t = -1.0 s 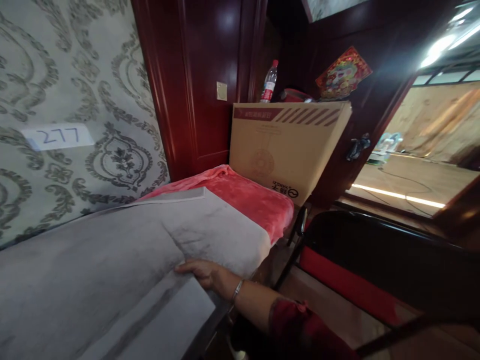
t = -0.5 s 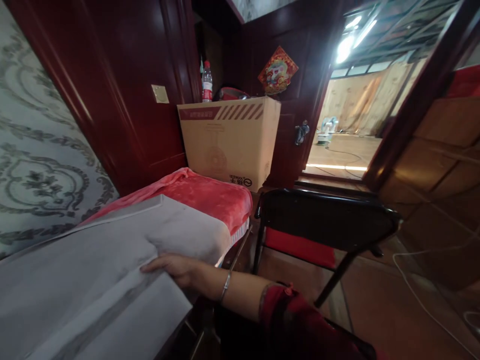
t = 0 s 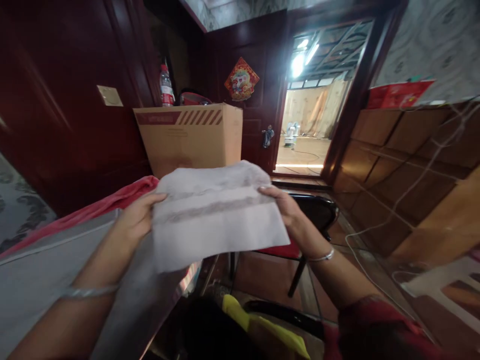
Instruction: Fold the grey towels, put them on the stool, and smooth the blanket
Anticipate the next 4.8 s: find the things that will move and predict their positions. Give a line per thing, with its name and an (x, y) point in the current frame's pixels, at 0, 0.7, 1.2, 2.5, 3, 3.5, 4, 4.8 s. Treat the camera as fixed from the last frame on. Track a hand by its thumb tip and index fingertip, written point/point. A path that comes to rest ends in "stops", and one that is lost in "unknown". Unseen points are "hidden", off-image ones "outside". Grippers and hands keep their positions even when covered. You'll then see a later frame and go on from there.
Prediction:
folded grey towel: (217, 212) (281, 212) (283, 209) (281, 204) (283, 204) (281, 201) (284, 206) (279, 205)
right hand: (257, 194)/(247, 190) (316, 206)/(316, 200) (316, 202)/(324, 191) (300, 208)/(298, 186) (306, 214)/(301, 183) (313, 209)/(306, 183) (302, 209)/(298, 183) (292, 206)/(289, 181)

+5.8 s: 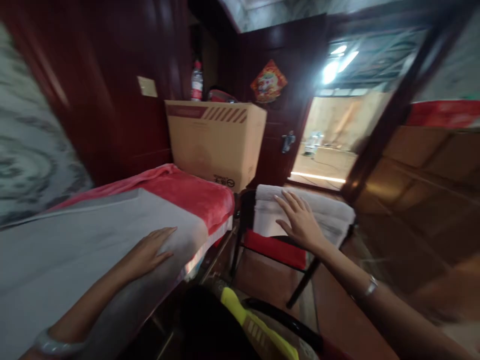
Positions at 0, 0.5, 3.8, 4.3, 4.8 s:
grey towel with small embroidery: (101, 255) (101, 255) outside (43, 334) (60, 318)
left hand: (171, 249)/(179, 230) outside unknown
right hand: (279, 219)/(274, 196) (182, 264)/(172, 253) unknown

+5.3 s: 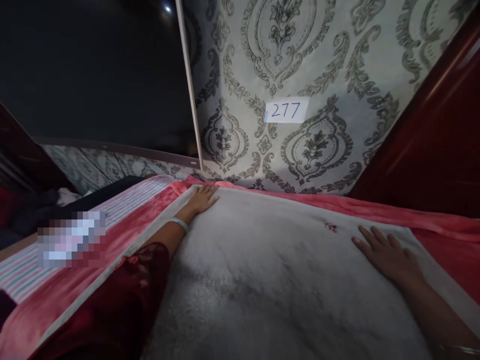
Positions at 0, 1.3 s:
left hand: (217, 198)/(217, 188) (192, 186)/(190, 187)
right hand: (353, 237)/(359, 227) (363, 240)/(366, 229)

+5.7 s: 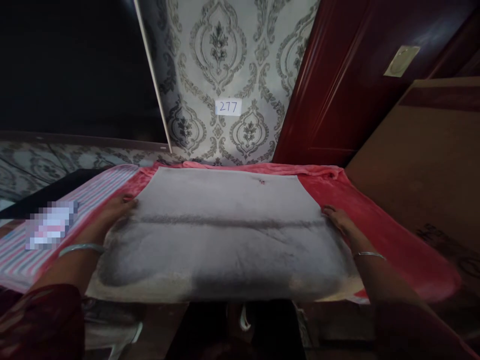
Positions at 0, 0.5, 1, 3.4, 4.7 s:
grey towel with small embroidery: (227, 228) (227, 232) (232, 232) stops
left hand: (139, 197)/(135, 194) (157, 178)/(151, 181) (159, 178)/(153, 180) unknown
right hand: (323, 210)/(319, 208) (299, 187)/(300, 190) (300, 184)/(301, 187) (224, 242)/(220, 222) (288, 227)/(283, 226)

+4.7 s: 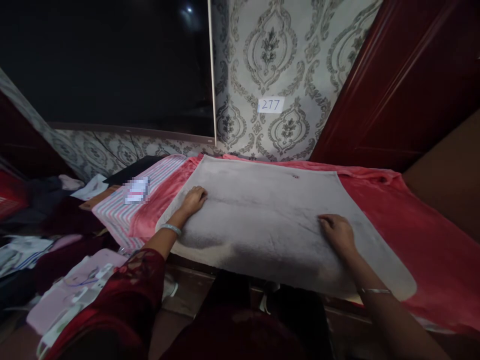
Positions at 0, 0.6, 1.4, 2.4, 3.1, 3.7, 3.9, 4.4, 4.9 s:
grey towel with small embroidery: (266, 218) (263, 216) (263, 213) (268, 215) (269, 215) (268, 217) (267, 215) (251, 211) (248, 208)
left hand: (205, 198)/(207, 197) (202, 193)/(205, 195) (209, 191)/(204, 194) (184, 193)/(178, 198) (178, 188)/(176, 187) (203, 201)/(204, 195) (203, 198)/(204, 199) (223, 200)/(224, 202) (224, 199)/(222, 201)
right hand: (321, 219)/(316, 219) (299, 217)/(295, 216) (294, 214)/(289, 212) (242, 205)/(241, 207) (242, 205)/(241, 207) (242, 204)/(240, 206) (241, 201)/(240, 203) (245, 200)/(240, 197) (349, 216)/(343, 215)

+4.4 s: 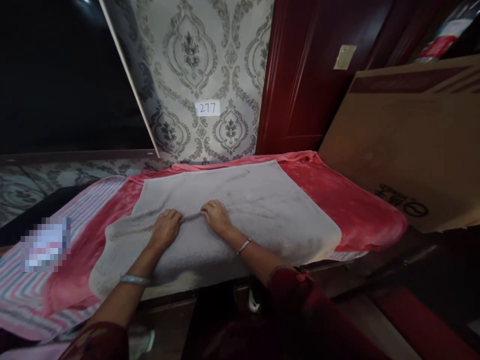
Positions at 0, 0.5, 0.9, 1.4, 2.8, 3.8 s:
right hand: (205, 211)/(199, 209) (293, 197)/(289, 198) (289, 198)/(285, 197) (283, 196)/(281, 199) (280, 198)/(278, 199) (304, 197)/(298, 190)

